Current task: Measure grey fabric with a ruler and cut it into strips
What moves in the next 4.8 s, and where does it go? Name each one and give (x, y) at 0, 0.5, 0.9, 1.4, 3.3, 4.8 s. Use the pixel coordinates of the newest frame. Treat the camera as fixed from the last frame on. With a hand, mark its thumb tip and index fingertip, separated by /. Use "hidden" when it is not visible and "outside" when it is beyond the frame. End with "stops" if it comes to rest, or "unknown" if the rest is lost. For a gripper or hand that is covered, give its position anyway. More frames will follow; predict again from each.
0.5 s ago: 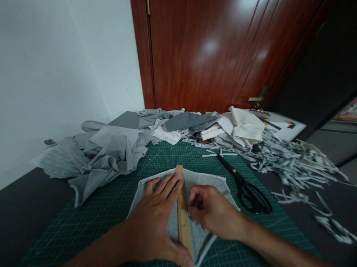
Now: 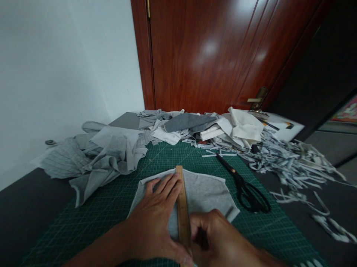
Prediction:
wooden ruler: (183, 214) (184, 216) (182, 213) (165, 223) (113, 195) (113, 195)
grey fabric piece: (194, 200) (195, 208) (195, 205) (188, 205) (184, 173) (185, 180)
black tailor scissors: (242, 185) (242, 185) (242, 185) (242, 185) (239, 179) (206, 195)
small pale blue tailor's chalk: (194, 195) (198, 180) (199, 177) hidden hidden hidden
left hand: (185, 257)/(185, 184) (188, 258)/(184, 183) (186, 264)/(189, 198) (157, 216)/(169, 213) (155, 203)/(168, 196) (183, 213)/(192, 206)
right hand: (193, 254)/(197, 252) (202, 183)/(196, 184) (197, 177)/(197, 169) (200, 173)/(200, 176) (252, 197)/(238, 176) (203, 212)/(205, 187)

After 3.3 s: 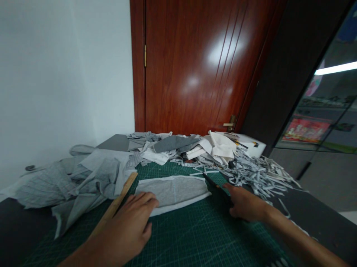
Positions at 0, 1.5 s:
black tailor scissors: (220, 192) (191, 207)
left hand: (145, 225)/(158, 216) (172, 229)/(180, 222)
right hand: (233, 210)/(221, 191) (190, 227)/(192, 204)

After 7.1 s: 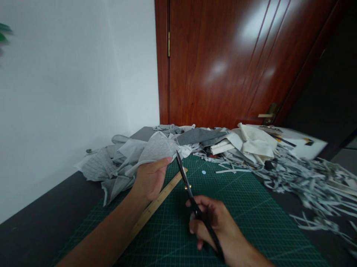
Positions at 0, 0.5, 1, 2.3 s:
grey fabric piece: hidden (155, 149) (174, 164) (149, 147)
black tailor scissors: (194, 204) (198, 199) (217, 171) (196, 192)
right hand: (183, 228)/(185, 210) (184, 216)/(190, 205) (198, 173)/(206, 168) (182, 208)/(186, 194)

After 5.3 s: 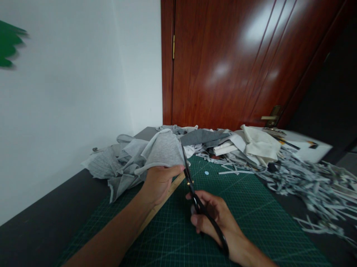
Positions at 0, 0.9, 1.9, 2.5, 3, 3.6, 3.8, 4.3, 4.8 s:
left hand: (187, 166)/(180, 165) (188, 166)/(184, 168) (183, 162)/(180, 150) (178, 162)/(169, 142) (179, 162)/(174, 142) (179, 164)/(173, 143) (181, 165)/(174, 143) (181, 171)/(172, 145) (181, 173)/(173, 147)
right hand: (184, 224)/(185, 204) (188, 224)/(188, 207) (184, 218)/(186, 210) stops

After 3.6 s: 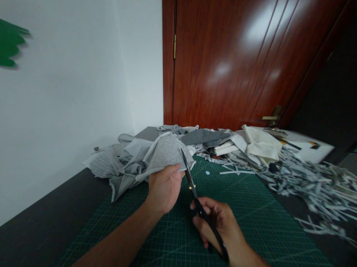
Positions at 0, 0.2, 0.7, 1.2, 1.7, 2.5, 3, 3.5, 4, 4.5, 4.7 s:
grey fabric piece: (168, 153) (168, 153) (168, 155) (168, 156) (171, 158) (173, 159) (174, 161) (176, 162) (182, 162) stops
left hand: (181, 163)/(175, 142) (182, 165)/(176, 143) (183, 170)/(173, 144) (182, 173)/(175, 147) (185, 177)/(178, 151) (187, 179)/(182, 155) (184, 170)/(178, 148) (174, 155)/(170, 145) (180, 159)/(181, 152) (183, 162)/(184, 154) (184, 163)/(184, 155)
right hand: (186, 219)/(187, 212) (186, 218)/(188, 211) (184, 217)/(188, 211) (183, 218)/(188, 211) (186, 211)/(190, 210) (187, 210)/(191, 209) (186, 215)/(190, 211) (184, 219)/(188, 213) (192, 214)/(191, 211) (195, 208)/(192, 210) (194, 206)/(192, 210)

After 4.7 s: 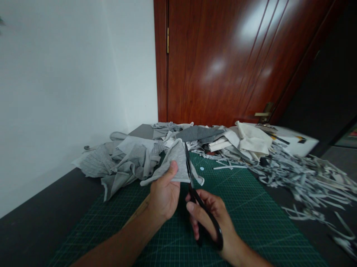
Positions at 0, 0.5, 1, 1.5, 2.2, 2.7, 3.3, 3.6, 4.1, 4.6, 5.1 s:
grey fabric piece: (178, 159) (190, 154) (182, 163) (168, 174) (167, 171) (169, 165) (170, 166) (173, 164) (171, 165) stops
black tailor scissors: (193, 195) (210, 186) (202, 187) (199, 192) stops
left hand: (177, 159)/(177, 152) (169, 204)/(178, 200) (186, 139)/(189, 141) (177, 147)/(178, 153) (172, 152)/(169, 147) (172, 140)/(169, 145) (174, 146)/(171, 142) (171, 140)/(169, 143) (168, 139)/(170, 144) (168, 139)/(171, 144) (169, 141)/(173, 146)
right hand: (186, 201)/(186, 206) (197, 193)/(201, 188) (196, 199)/(198, 197) (197, 211)/(197, 207) (196, 208)/(197, 206) (196, 209)/(199, 207) (195, 209)/(199, 207) (192, 209)/(196, 205) (194, 208)/(194, 198) (194, 212)/(193, 200) (193, 211)/(192, 201)

